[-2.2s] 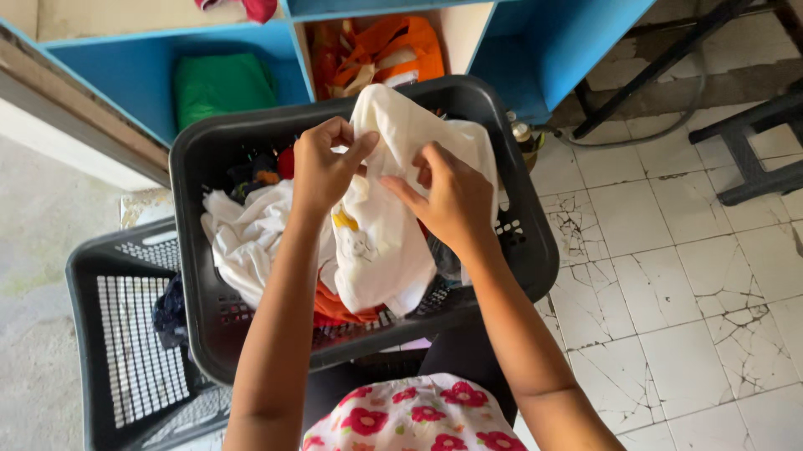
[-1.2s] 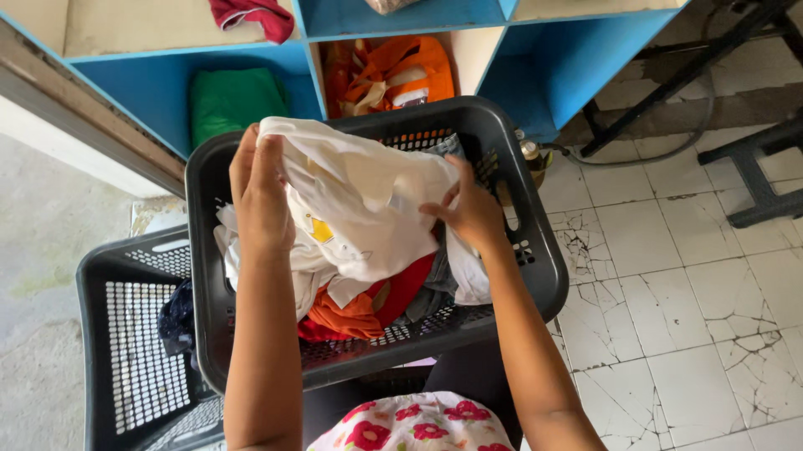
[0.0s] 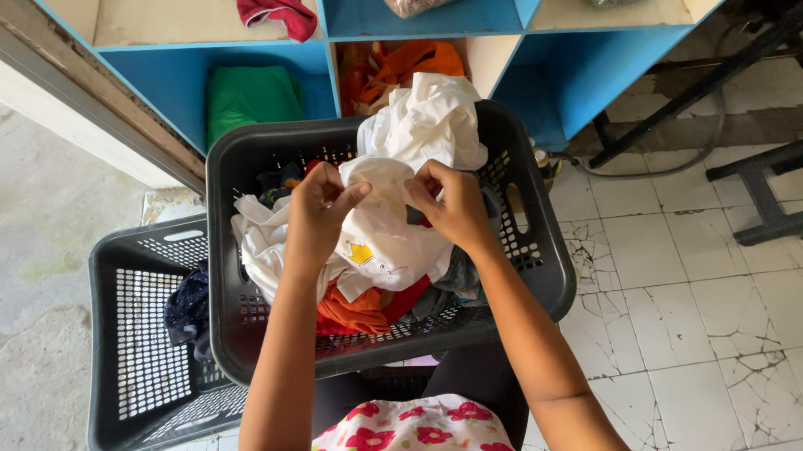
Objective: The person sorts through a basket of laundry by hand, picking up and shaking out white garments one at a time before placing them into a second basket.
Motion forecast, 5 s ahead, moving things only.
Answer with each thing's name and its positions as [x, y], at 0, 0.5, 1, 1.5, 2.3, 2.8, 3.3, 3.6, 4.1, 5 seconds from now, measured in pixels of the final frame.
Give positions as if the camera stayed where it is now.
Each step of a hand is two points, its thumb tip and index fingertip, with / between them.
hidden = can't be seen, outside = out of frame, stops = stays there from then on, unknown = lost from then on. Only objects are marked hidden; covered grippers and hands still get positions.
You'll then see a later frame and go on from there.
white shirt with cartoon print: [401, 188] [421, 152] [420, 152] [418, 159] [425, 152] [424, 147] [419, 154] [426, 153] [419, 156] [407, 164]
left hand: [370, 187]/[346, 197] [371, 197]/[373, 215] [386, 177]/[394, 188] [388, 180]/[396, 174] [352, 145]/[332, 152] [411, 179]/[407, 177] [393, 173]/[410, 165] [423, 189]/[427, 178] [389, 193]/[387, 167] [341, 184]/[338, 182]
right hand: [398, 185]/[413, 193] [446, 145]/[448, 140] [405, 201]/[414, 185] [409, 215]/[404, 206] [519, 166]/[511, 168] [437, 195]/[446, 205] [448, 195]/[451, 185] [435, 206]/[433, 190] [441, 204]/[446, 199] [461, 220]/[482, 214]

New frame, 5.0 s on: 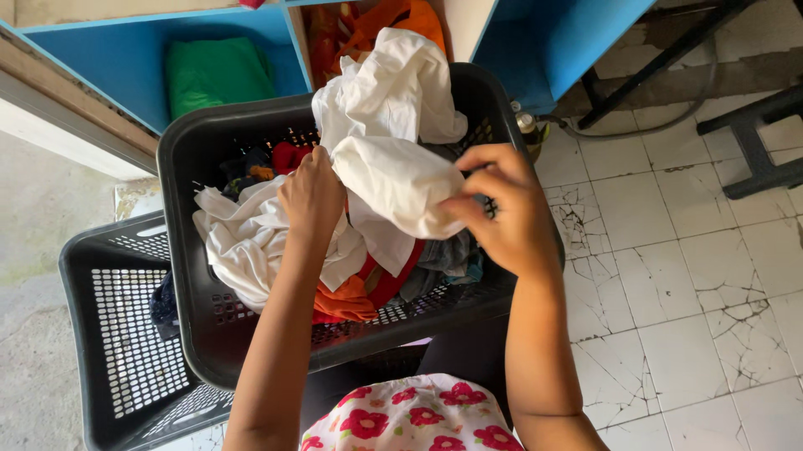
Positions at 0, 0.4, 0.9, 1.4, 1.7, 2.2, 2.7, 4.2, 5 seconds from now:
white shirt with cartoon print: [389, 148] [408, 154] [399, 146] [400, 155] [396, 145] [402, 150] [394, 160] [387, 157] [390, 154]
left hand: [323, 173]/[320, 170] [393, 209]/[354, 150] [411, 191]/[397, 199] [375, 193]/[383, 195] [391, 200]/[397, 192] [379, 196]/[379, 162] [334, 165]/[331, 157] [360, 214]/[355, 189] [352, 195]/[372, 189]
right hand: [447, 205]/[468, 198] [540, 161]/[543, 168] [444, 183]/[459, 191] [430, 189]/[443, 186] [400, 207]/[415, 194] [420, 195]/[432, 179] [493, 186]/[516, 190] [430, 188]/[440, 178] [401, 192]/[410, 173]

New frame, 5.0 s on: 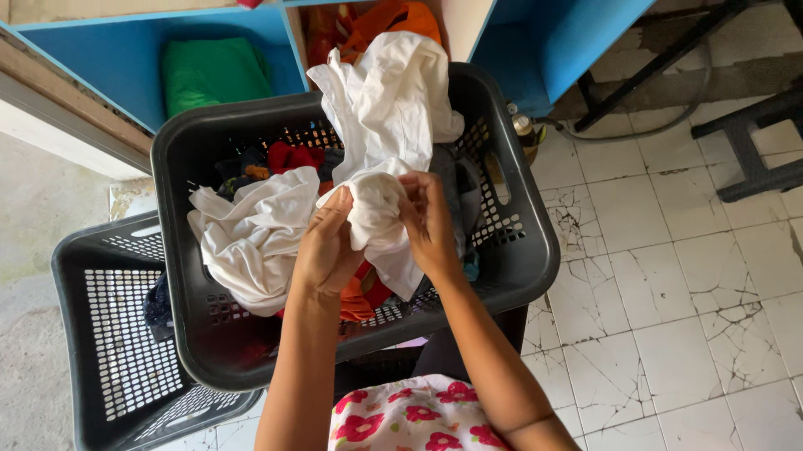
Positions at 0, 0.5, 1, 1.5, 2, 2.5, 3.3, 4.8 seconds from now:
left hand: [348, 194]/[368, 188] [380, 215]/[378, 203] [348, 193]/[368, 190] [390, 216]/[371, 197] [388, 229]/[370, 230] [300, 216]/[282, 205] [362, 224]/[357, 205] [317, 210]/[302, 198]
right hand: [398, 191]/[406, 172] [404, 195]/[398, 180] [422, 190]/[419, 189] [439, 183]/[426, 187] [395, 225]/[388, 175] [444, 189]/[454, 170] [389, 205]/[384, 211] [415, 202]/[424, 210]

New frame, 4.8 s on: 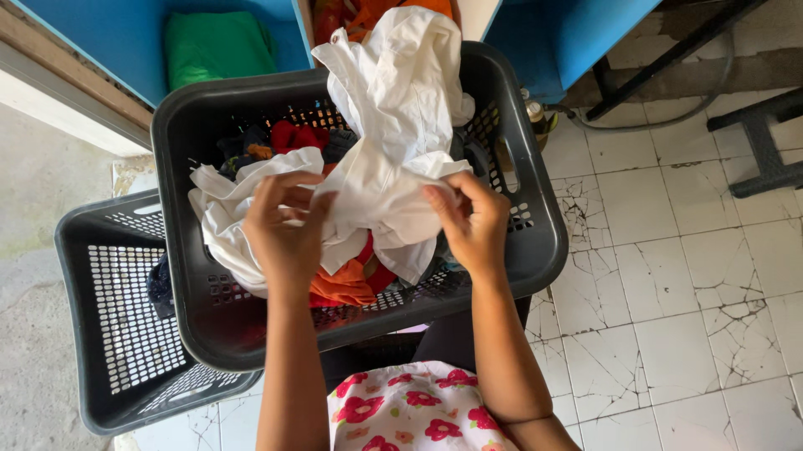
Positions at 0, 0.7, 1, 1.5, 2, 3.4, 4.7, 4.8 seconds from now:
white shirt with cartoon print: [394, 148] [368, 179] [355, 189] [392, 195] [396, 177] [415, 102] [408, 161] [397, 149]
left hand: [329, 195]/[315, 182] [247, 209]/[230, 191] [26, 312]/[36, 275] [236, 282]/[178, 254] [344, 271]/[333, 250] [407, 195]/[369, 160] [403, 134]/[363, 75] [384, 124]/[362, 75]
right hand: [430, 191]/[438, 201] [368, 243]/[374, 217] [371, 210]/[385, 186] [449, 227]/[426, 194] [390, 182]/[388, 169] outside [371, 145]/[386, 50] [391, 154]/[413, 24]

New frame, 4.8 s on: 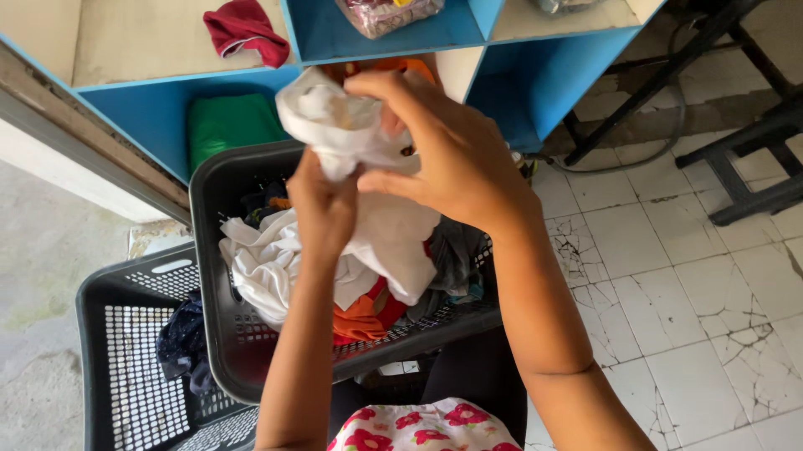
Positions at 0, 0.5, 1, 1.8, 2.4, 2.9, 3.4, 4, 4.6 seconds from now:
white shirt with cartoon print: [376, 182] [375, 180] [433, 187] [366, 188] [369, 177] [377, 170] [384, 175] [371, 183] [375, 192]
left hand: [366, 165]/[345, 129] [354, 204]/[341, 158] [284, 265]/[290, 251] [298, 225]/[282, 200] [305, 221]/[302, 219] [332, 213]/[327, 226] [338, 222]/[333, 221] [294, 265]/[303, 251] [307, 298]/[285, 268]
right hand: [371, 185]/[377, 88] [386, 120]/[382, 91] [564, 25]/[542, 19] [341, 231]/[336, 196] [356, 203]/[364, 193] [342, 222]/[353, 205] [382, 225]/[387, 224] [354, 284]/[360, 284] [336, 256]/[342, 245]

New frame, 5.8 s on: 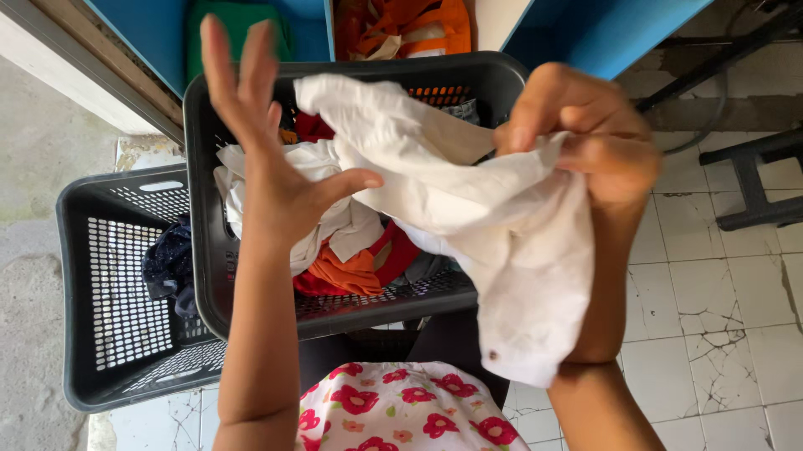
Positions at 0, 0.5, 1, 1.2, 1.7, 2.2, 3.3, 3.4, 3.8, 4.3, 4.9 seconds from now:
white shirt with cartoon print: [477, 207] [315, 146] [364, 164] [411, 180] [546, 152] [424, 163] [333, 163] [332, 168] [329, 166] [355, 164] [287, 216]
left hand: [385, 184]/[255, 58] [102, 104]/[112, 67] [295, 142]/[305, 82] [418, 169]/[421, 83] [479, 228]/[472, 106] [392, 82]/[390, 102] [246, 167]/[244, 160] [247, 178]/[245, 166] [182, 140]/[179, 145] [230, 53]/[230, 85] [117, 229]/[120, 215]
right hand: [554, 153]/[536, 142] [532, 111]/[526, 109] [525, 136]/[552, 73] [443, 146]/[461, 100] [615, 79]/[616, 86] [505, 29]/[517, 45] [354, 209]/[372, 184] [370, 193]/[373, 181] [418, 161]/[417, 152] [462, 152]/[467, 154] [427, 205]/[417, 201]

